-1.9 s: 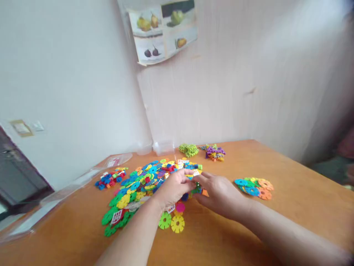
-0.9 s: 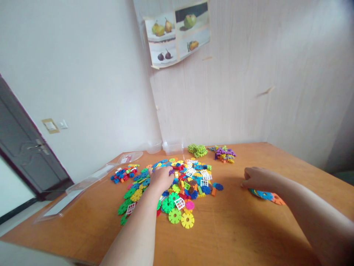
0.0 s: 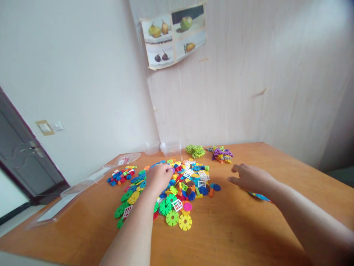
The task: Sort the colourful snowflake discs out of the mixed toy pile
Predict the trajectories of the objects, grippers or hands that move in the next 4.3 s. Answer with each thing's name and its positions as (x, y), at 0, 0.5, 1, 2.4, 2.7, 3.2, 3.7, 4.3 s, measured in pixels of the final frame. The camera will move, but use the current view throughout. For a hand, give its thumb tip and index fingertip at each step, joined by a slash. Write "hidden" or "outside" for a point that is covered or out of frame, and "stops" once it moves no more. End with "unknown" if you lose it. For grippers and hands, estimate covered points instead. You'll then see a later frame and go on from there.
purple snowflake disc: (172, 171) (203, 189) (229, 175) hidden (250, 183) stops
orange snowflake disc: hidden hidden hidden (176, 173) (196, 186) (215, 180) (238, 176) (244, 177)
left hand: (172, 170)/(173, 174) (207, 183)/(202, 172) (176, 162)/(174, 161) (173, 172)/(174, 166) (194, 184)/(197, 175) (190, 173)/(189, 167) (165, 163)/(165, 163) (166, 174)/(166, 174)
right hand: (230, 178)/(233, 174) (201, 196)/(196, 183) (228, 178)/(227, 176) (221, 177)/(223, 176) (203, 196)/(194, 178) (213, 184)/(212, 180) (237, 179)/(237, 179) (245, 181)/(245, 182)

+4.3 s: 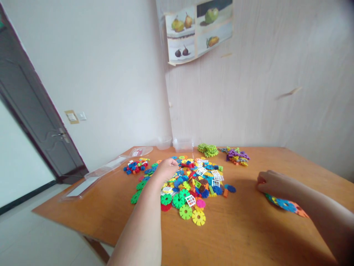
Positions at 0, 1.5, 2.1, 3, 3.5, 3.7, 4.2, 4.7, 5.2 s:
orange snowflake disc: (261, 181) hidden (271, 185) stops
blue snowflake disc: hidden hidden (199, 171) (231, 185) (257, 182) (264, 186) (274, 190) (278, 190) (283, 191)
left hand: (178, 169)/(178, 168) (172, 173)/(176, 172) (197, 168)/(198, 165) (216, 179)/(215, 172) (182, 161)/(181, 163) (179, 165)/(179, 165) (172, 168)/(173, 168) (175, 174)/(176, 171) (177, 178)/(178, 174)
right hand: (261, 186)/(261, 186) (234, 188)/(234, 186) (222, 186)/(218, 179) (230, 191)/(229, 185) (260, 188)/(256, 183) (267, 190)/(264, 186) (276, 192)/(271, 185) (273, 188)/(270, 185) (237, 188)/(234, 188)

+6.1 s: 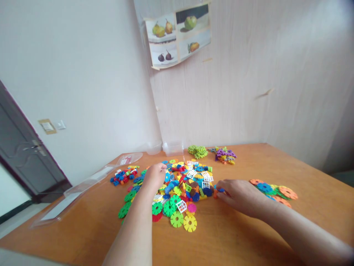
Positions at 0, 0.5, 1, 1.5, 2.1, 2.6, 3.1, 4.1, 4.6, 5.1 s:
yellow snowflake disc: hidden (179, 171) (214, 189) (249, 185) (251, 189) (252, 185) hidden hidden hidden hidden
blue snowflake disc: hidden hidden hidden hidden hidden hidden (173, 175) (221, 185) (244, 190) (243, 187)
left hand: (164, 171)/(167, 169) (177, 168)/(177, 166) (209, 184)/(207, 178) (176, 162)/(173, 164) (172, 176)/(170, 172) (172, 181)/(172, 175) (171, 173)/(172, 170) (207, 181)/(204, 175) (175, 163)/(173, 164) (172, 163)/(170, 165)
right hand: (221, 194)/(221, 196) (217, 193)/(213, 190) (218, 195)/(211, 186) (255, 191)/(245, 182) (255, 190)/(250, 186) (255, 186)/(250, 183) (250, 182)/(246, 177) (221, 190)/(218, 183) (248, 182)/(241, 179) (245, 191)/(239, 189)

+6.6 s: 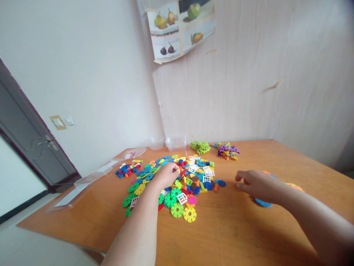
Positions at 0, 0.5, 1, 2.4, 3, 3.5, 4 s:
small yellow building block: hidden hidden (175, 159) (208, 172) (213, 174) (208, 170) (186, 158)
left hand: (180, 172)/(180, 174) (175, 164)/(175, 165) (178, 161)/(175, 159) (199, 174)/(208, 173) (203, 176)/(212, 177) (203, 178)/(205, 176) (186, 162)/(186, 159)
right hand: (241, 185)/(239, 184) (239, 185)/(237, 182) (236, 185)/(234, 182) (211, 176)/(213, 186) (213, 176)/(215, 187) (213, 178)/(215, 187) (211, 180)/(208, 178)

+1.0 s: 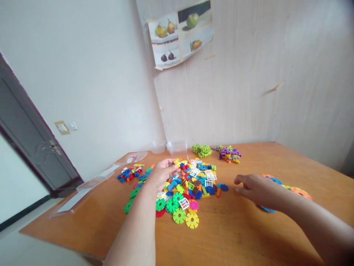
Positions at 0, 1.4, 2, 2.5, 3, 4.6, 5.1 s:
small yellow building block: (176, 163) (210, 176) (215, 179) (210, 174) (187, 162) hidden hidden
left hand: (180, 165)/(177, 163) (201, 178)/(210, 177) (205, 180)/(214, 181) (205, 182)/(207, 180) (188, 165)/(188, 162) unknown
right hand: (239, 189)/(237, 186) (213, 180)/(215, 190) (215, 180)/(217, 191) (215, 182)/(217, 192) (214, 185)/(210, 182) (216, 188)/(213, 185) (216, 189)/(213, 185)

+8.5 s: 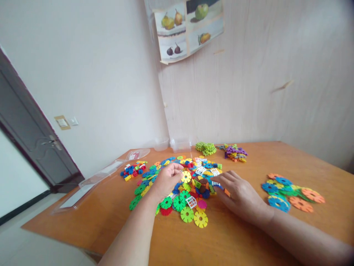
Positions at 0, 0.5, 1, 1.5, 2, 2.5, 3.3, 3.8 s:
yellow snowflake disc: (186, 177) (209, 192) (238, 175) (263, 180) (270, 183) (272, 185) (274, 186) (275, 188)
green snowflake disc: hidden hidden hidden hidden hidden (170, 177) (178, 173) (198, 186)
left hand: (184, 174)/(183, 171) (206, 189)/(205, 181) (183, 168)/(182, 168) (171, 170)/(170, 169) (173, 177)/(174, 173) (172, 180)/(173, 175) (175, 171)/(174, 171) (195, 183)/(194, 178)
right hand: (218, 188)/(211, 183) (209, 201)/(203, 186) (237, 180)/(234, 171) (264, 184)/(259, 180) (270, 186)/(268, 185) (273, 187)/(272, 187) (256, 181)/(257, 181) (215, 200)/(205, 184)

